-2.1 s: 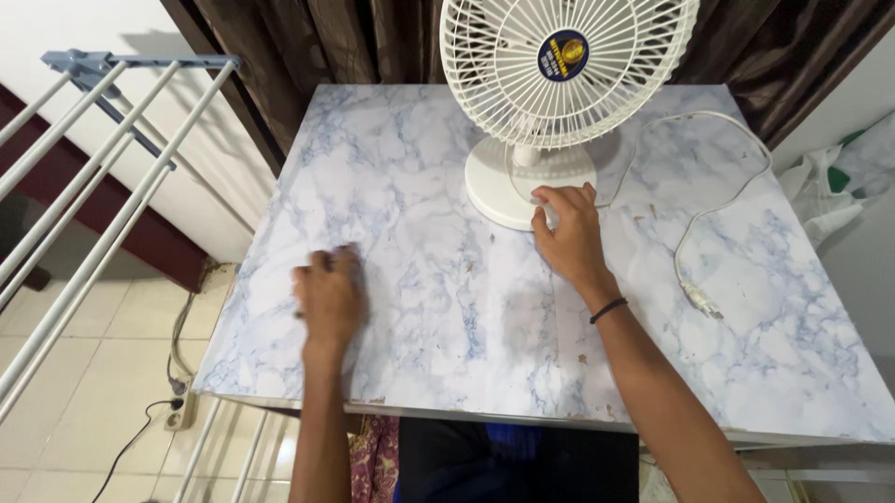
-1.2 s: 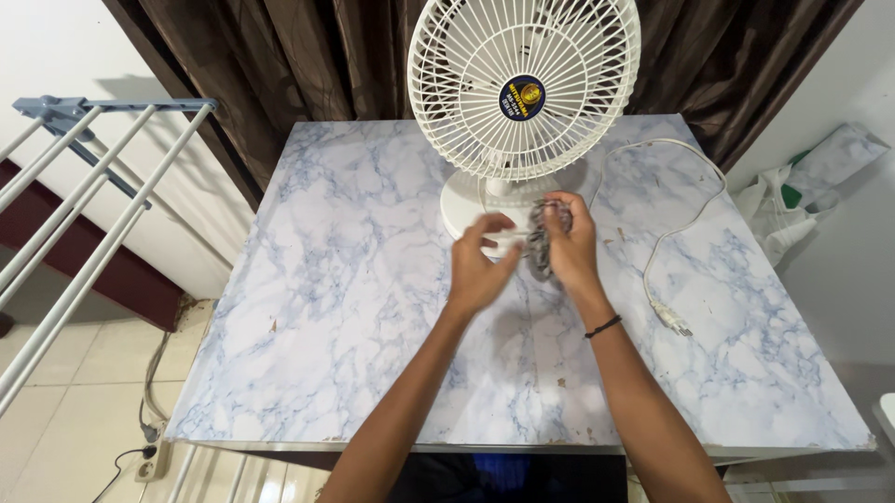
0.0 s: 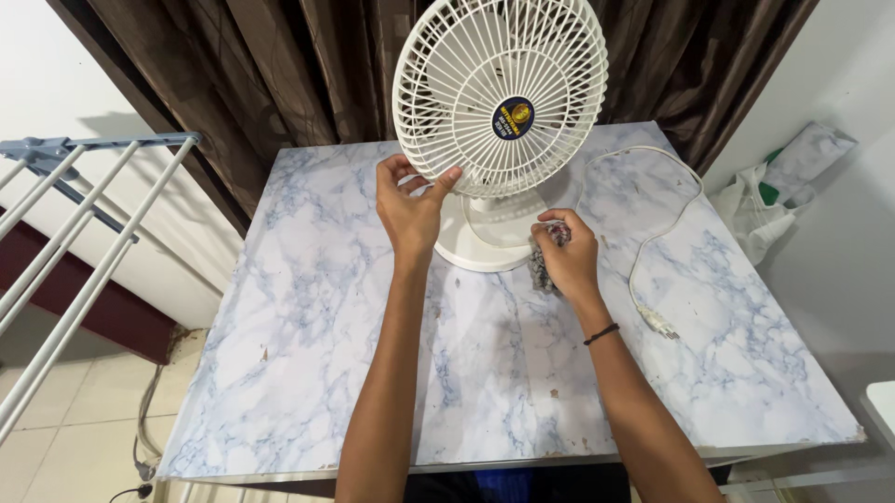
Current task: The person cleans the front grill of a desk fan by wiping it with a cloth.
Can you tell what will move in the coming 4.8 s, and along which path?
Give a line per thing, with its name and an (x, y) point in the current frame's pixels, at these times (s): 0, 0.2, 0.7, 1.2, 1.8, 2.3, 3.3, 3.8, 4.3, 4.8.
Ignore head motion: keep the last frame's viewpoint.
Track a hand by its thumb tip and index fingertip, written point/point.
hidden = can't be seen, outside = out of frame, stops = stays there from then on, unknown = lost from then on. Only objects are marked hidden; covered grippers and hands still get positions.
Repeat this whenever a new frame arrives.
white round front fan grill with blue badge: (503, 98) (502, 97) (502, 100) (503, 96) (496, 99) (496, 99) (492, 94) (480, 97) stops
small checkered cloth: (545, 257) (541, 258) (536, 256) (541, 244) (527, 224) (522, 226) (516, 231) (510, 233) stops
left hand: (456, 169)/(413, 158) (459, 172)/(417, 163) (462, 176)/(426, 168) (455, 177)/(423, 161) (451, 173)/(420, 167) (448, 177)/(420, 174) (466, 188)/(445, 177) (471, 193)/(436, 182) (475, 190)/(455, 191) (469, 191)/(445, 195)
right hand: (535, 227)/(540, 221) (526, 240)/(532, 223) (524, 239)/(529, 223) (535, 200)/(534, 180) (524, 181)/(527, 168) (522, 182)/(525, 172) (514, 184)/(523, 180) (494, 193)/(516, 172) (493, 191)/(512, 173) (497, 187)/(532, 173)

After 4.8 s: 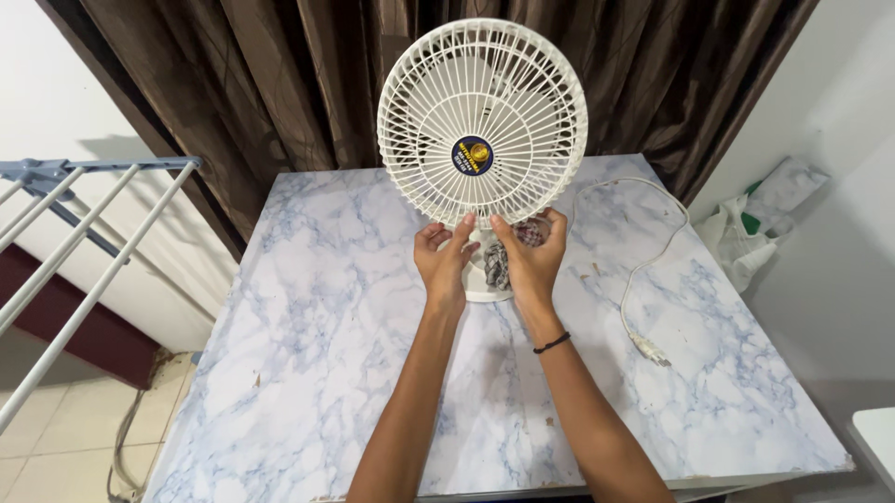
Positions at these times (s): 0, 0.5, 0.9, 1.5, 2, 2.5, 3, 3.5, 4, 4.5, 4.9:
white round front fan grill with blue badge: (480, 131) (479, 131) (480, 132) (479, 134) (478, 136) (478, 139) (480, 140) (480, 142) (486, 144) (469, 147) (472, 147)
small checkered cloth: (502, 260) (501, 262) (503, 265) (504, 265) (505, 269) (511, 268) (514, 267) (511, 271) (516, 272) (521, 267) (584, 207)
white desk fan body: (484, 162) (485, 164) (482, 165) (480, 168) (476, 171) (473, 172) (474, 172) (475, 172) (480, 173) (470, 176) (471, 176)
left hand: (468, 221)/(444, 224) (466, 215)/(451, 212) (474, 217)/(449, 219) (476, 221)/(426, 217) (445, 207)/(400, 205) (426, 170)/(375, 150) (435, 178)/(378, 158) (459, 121)/(401, 52) (460, 124)/(402, 63) (464, 129)/(418, 42) (463, 128)/(420, 49)
right hand: (495, 218)/(530, 206) (490, 221)/(529, 215) (497, 219)/(537, 208) (499, 223)/(539, 208) (495, 227)/(539, 205) (498, 222)/(539, 196) (503, 224)/(538, 198) (500, 227)/(542, 199) (507, 228)/(544, 200) (508, 224)/(547, 197) (548, 137)/(573, 123)

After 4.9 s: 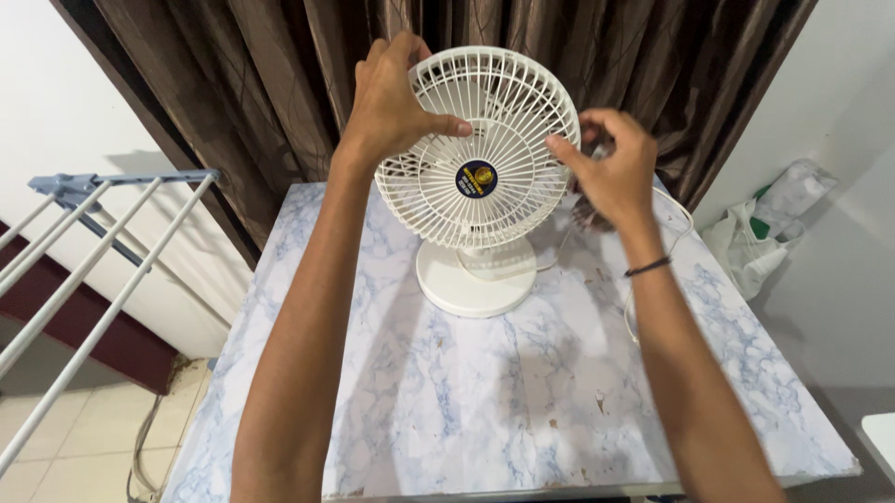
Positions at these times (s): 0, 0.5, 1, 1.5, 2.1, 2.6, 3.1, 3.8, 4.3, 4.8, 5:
white round front fan grill with blue badge: (477, 155) (482, 164) (485, 169) (489, 171) (491, 166) (495, 232) (454, 352) (454, 386) (461, 383) (468, 375) (473, 361)
small checkered cloth: (587, 210) (601, 112) (608, 102) (621, 148) (609, 225) (623, 278) (590, 352) (568, 329) (557, 316) (562, 284) (514, 312)
left hand: (468, 137)/(426, 66) (470, 144)/(429, 77) (477, 150)/(433, 78) (485, 151)/(438, 74) (491, 148)/(449, 68) (478, 216)/(448, 160) (424, 390)/(423, 357) (447, 490)/(445, 471) (449, 500)/(430, 451) (455, 400)/(476, 352) (458, 388)/(480, 340)
right hand: (549, 143)/(574, 130) (515, 105)/(534, 67) (515, 109)/(547, 76) (545, 136)/(566, 86) (571, 178)/(584, 158) (584, 232)/(589, 205) (555, 305)/(553, 294) (504, 313)/(501, 277) (536, 290)/(542, 272) (554, 288)/(562, 273) (514, 325)/(511, 308)

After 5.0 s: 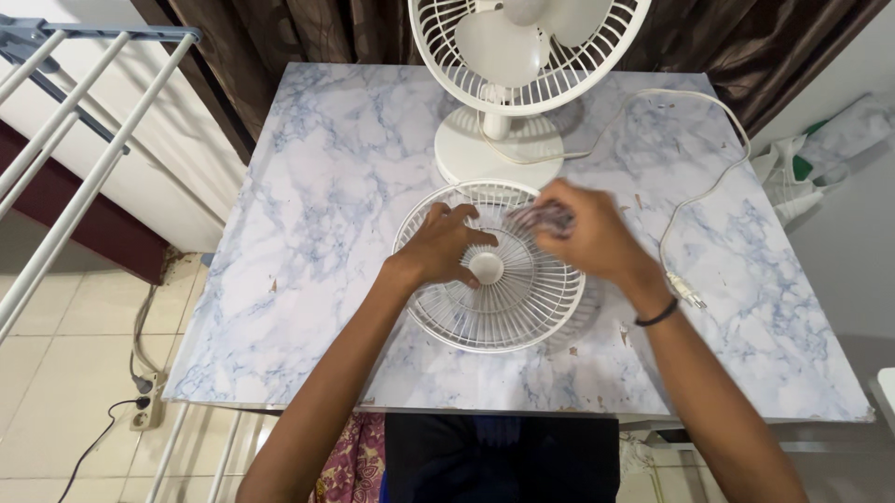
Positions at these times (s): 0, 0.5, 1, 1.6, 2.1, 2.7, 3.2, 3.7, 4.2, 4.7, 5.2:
small checkered cloth: (543, 218) (504, 263) (494, 260) (490, 256) (509, 264) (502, 260) (502, 269) (508, 274) (509, 259) (515, 258) (524, 272)
left hand: (468, 291)/(495, 244) (470, 294)/(483, 239) (461, 310)/(479, 245) (463, 307)/(480, 249) (482, 301)/(492, 241) (475, 294)/(482, 242) (467, 309)/(481, 243) (469, 315)/(482, 247) (471, 317)/(483, 248) (463, 318)/(486, 249) (464, 318)/(489, 253)
right hand: (541, 232)/(540, 213) (495, 278)/(488, 266) (488, 270)/(487, 259) (484, 261)/(477, 249) (509, 275)/(500, 264) (498, 269)/(490, 254) (499, 277)/(491, 267) (508, 287)/(489, 274) (512, 270)/(506, 256) (514, 266)/(509, 253) (529, 277)/(516, 269)

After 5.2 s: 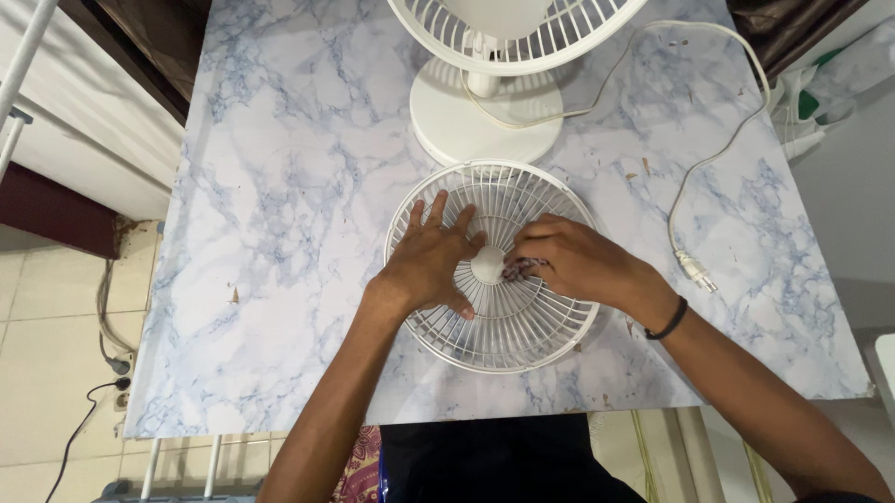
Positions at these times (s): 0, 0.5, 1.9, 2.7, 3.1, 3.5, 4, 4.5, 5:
white round front fan grill with blue badge: (491, 265) (492, 265) (498, 270) (504, 272) (509, 249) (492, 290) (484, 292) (485, 281) (493, 276)
small checkered cloth: (524, 267) (521, 275) (547, 295) (631, 231) (707, 265) (599, 306) (566, 310) (505, 260) (497, 256)
left hand: (459, 324)/(484, 244) (460, 325)/(484, 241) (463, 331)/(486, 248) (518, 380)/(532, 335) (407, 241)/(416, 235) (410, 230)/(405, 221) (488, 286)/(489, 253) (490, 302)/(476, 221) (463, 235)/(466, 199)
right hand: (531, 273)/(515, 265) (527, 283)/(507, 272) (545, 304)/(534, 297) (637, 193)/(631, 181) (751, 212)/(721, 212) (570, 302)/(567, 281) (551, 326)/(540, 301) (495, 266)/(490, 249) (494, 260)/(488, 245)

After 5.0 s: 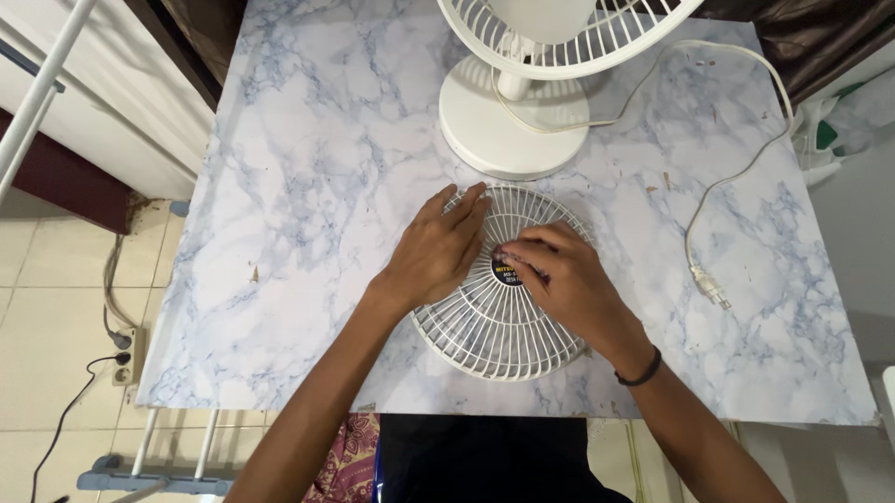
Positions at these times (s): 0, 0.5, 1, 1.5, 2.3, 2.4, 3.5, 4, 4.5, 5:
small checkered cloth: (512, 260) (519, 255) (511, 266) (510, 259) (528, 275) (518, 264) (524, 257) (520, 278) (522, 305) (528, 309)
left hand: (478, 236)/(484, 201) (480, 221)/(475, 184) (479, 220)/(476, 185) (478, 222)/(477, 188) stops
right hand: (509, 264)/(504, 248) (511, 254)/(509, 243) (506, 272)/(497, 262) (503, 265)/(501, 254) (518, 285)/(513, 274) (511, 269)/(504, 257) (518, 256)/(510, 248) (521, 284)/(517, 275) (526, 311)/(521, 303) (530, 318)/(526, 308)

